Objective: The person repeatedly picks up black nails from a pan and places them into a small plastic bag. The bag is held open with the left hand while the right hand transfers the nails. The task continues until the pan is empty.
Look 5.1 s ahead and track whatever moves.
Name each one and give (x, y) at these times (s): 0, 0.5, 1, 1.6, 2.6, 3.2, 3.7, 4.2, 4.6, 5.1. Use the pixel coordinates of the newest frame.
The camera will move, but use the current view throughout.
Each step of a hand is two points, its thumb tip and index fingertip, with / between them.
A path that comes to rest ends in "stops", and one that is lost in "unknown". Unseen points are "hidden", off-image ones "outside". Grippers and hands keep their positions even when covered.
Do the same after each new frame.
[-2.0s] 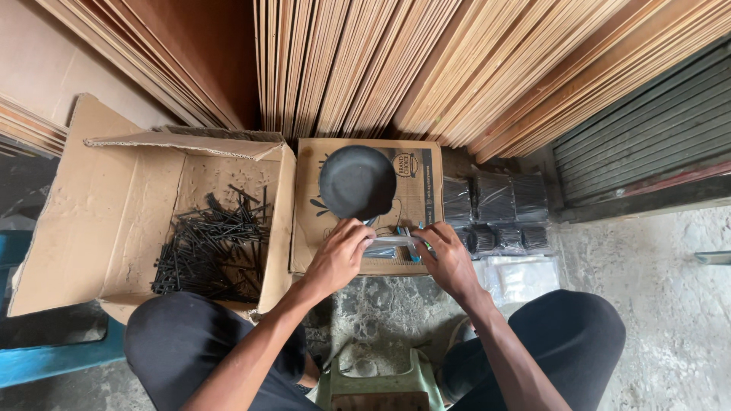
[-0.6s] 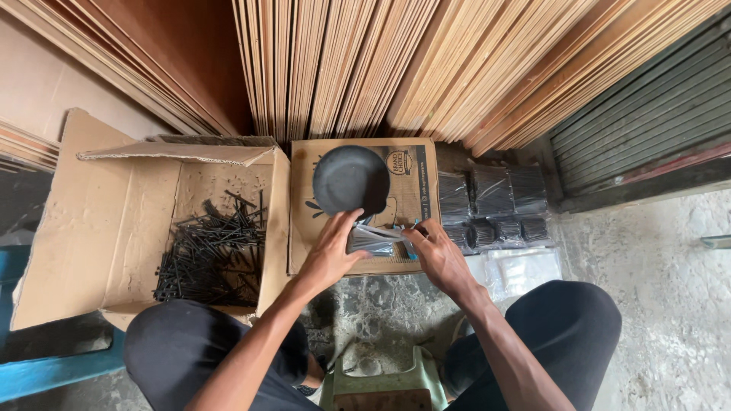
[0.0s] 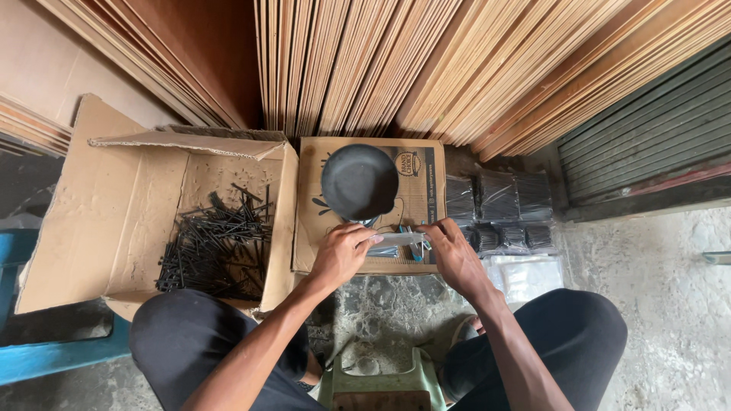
left hand: (377, 238)/(379, 237) (376, 242)/(379, 240) (375, 244)/(378, 241) (372, 247)/(372, 250) (371, 266)/(371, 230) (363, 249)/(377, 238) (370, 231)/(372, 234) (377, 243)/(375, 238) (369, 241)/(379, 235) (363, 244)/(378, 245)
right hand: (428, 239)/(418, 233) (422, 247)/(422, 235) (426, 240)/(430, 236) (448, 238)/(441, 218) (400, 248)/(396, 252) (400, 249)/(395, 249) (400, 235)/(395, 238) (409, 233)/(400, 236) (409, 245)/(402, 241) (416, 250)/(407, 236)

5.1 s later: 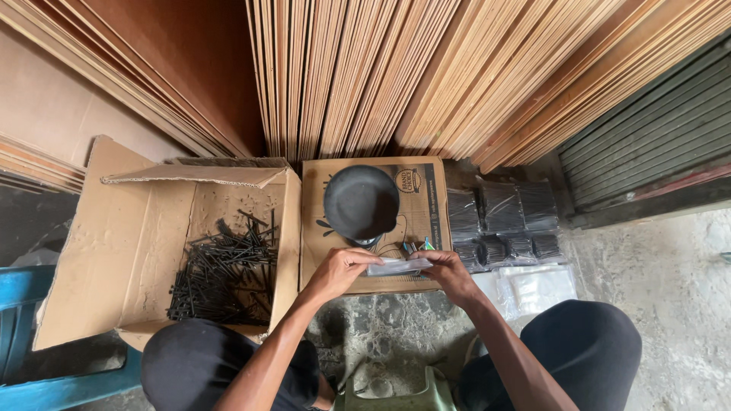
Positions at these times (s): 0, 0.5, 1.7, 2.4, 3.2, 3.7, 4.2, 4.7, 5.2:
left hand: (365, 264)/(379, 264) (366, 272)/(384, 246) (370, 268)/(378, 261) (371, 273)/(379, 262) (372, 271)/(377, 255) (373, 269)/(374, 235) (372, 265)/(379, 258) stops

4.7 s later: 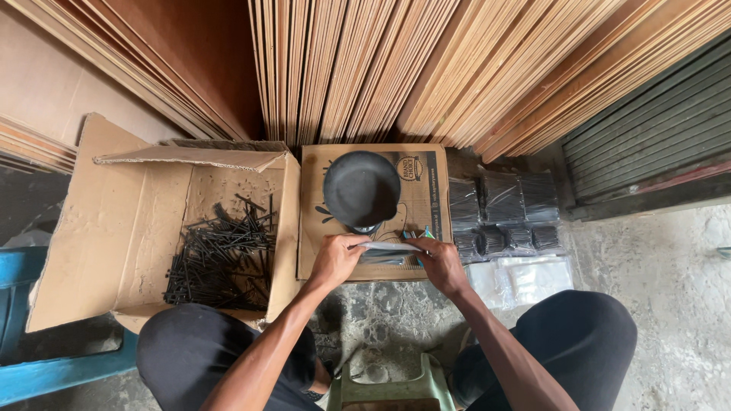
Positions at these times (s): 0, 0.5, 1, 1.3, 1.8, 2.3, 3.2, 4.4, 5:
left hand: (363, 251)/(372, 242) (368, 251)/(376, 243) (371, 250)/(376, 238) (385, 259)/(379, 237) (377, 253)/(381, 243) (372, 255)/(379, 246) (373, 252)/(385, 247) (365, 246)/(380, 244) (367, 250)/(378, 245)

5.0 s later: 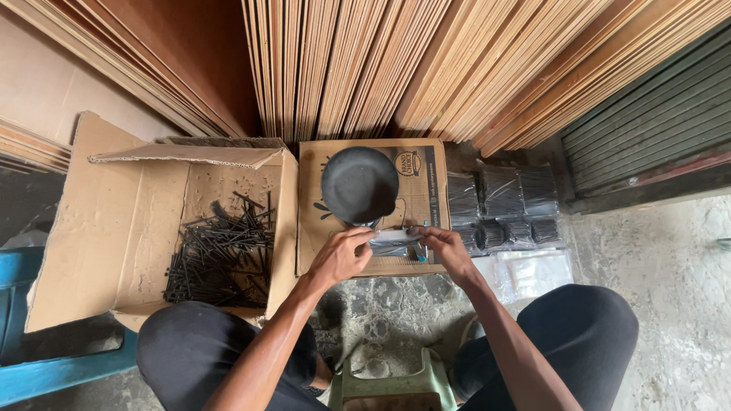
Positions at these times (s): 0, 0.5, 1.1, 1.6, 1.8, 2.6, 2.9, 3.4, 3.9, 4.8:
left hand: (365, 245)/(376, 241) (375, 244)/(379, 224) (370, 247)/(377, 245) (368, 244)/(372, 244) (365, 249)/(373, 249) (367, 251)/(382, 241) (363, 248)/(378, 242) (379, 252)/(379, 248) (375, 245)/(380, 239) (367, 245)/(378, 242)
right hand: (419, 237)/(409, 230) (408, 245)/(411, 227) (410, 249)/(405, 239) (413, 243)/(406, 237) (414, 243)/(407, 236) (417, 242)/(408, 236) (419, 246)/(407, 239) (418, 251)/(405, 245) (420, 247)/(406, 243) (411, 247)/(405, 243)

